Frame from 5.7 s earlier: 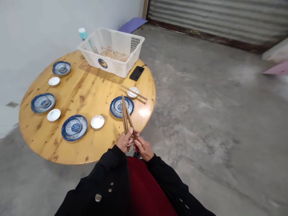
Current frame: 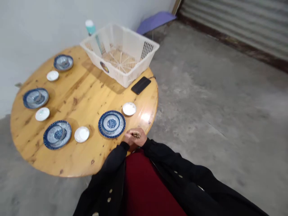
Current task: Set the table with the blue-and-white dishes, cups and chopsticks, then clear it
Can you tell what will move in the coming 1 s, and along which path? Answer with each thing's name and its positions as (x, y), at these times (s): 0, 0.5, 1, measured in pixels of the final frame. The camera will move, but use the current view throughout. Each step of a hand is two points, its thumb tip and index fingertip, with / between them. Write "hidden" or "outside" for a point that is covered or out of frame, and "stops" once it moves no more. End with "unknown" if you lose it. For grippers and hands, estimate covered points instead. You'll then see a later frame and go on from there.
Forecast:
bunch of wooden chopsticks: (136, 135) (141, 116) (128, 112)
right hand: (123, 135)/(131, 138) (132, 113)/(136, 121) (130, 128)/(126, 131)

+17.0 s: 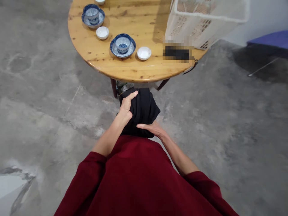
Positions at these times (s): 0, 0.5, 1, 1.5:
black jacket: (140, 112) (147, 115) (138, 117) (120, 114)
left hand: (137, 92)/(138, 91) (152, 114)/(149, 101) (134, 110)/(131, 103) (118, 117)/(118, 111)
right hand: (139, 126)/(140, 113) (143, 126)/(145, 116) (140, 125)/(142, 116) (125, 106)/(122, 110)

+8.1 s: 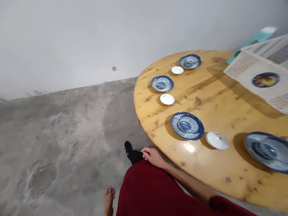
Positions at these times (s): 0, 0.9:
right hand: (145, 154)/(141, 154) (122, 106)/(121, 106)

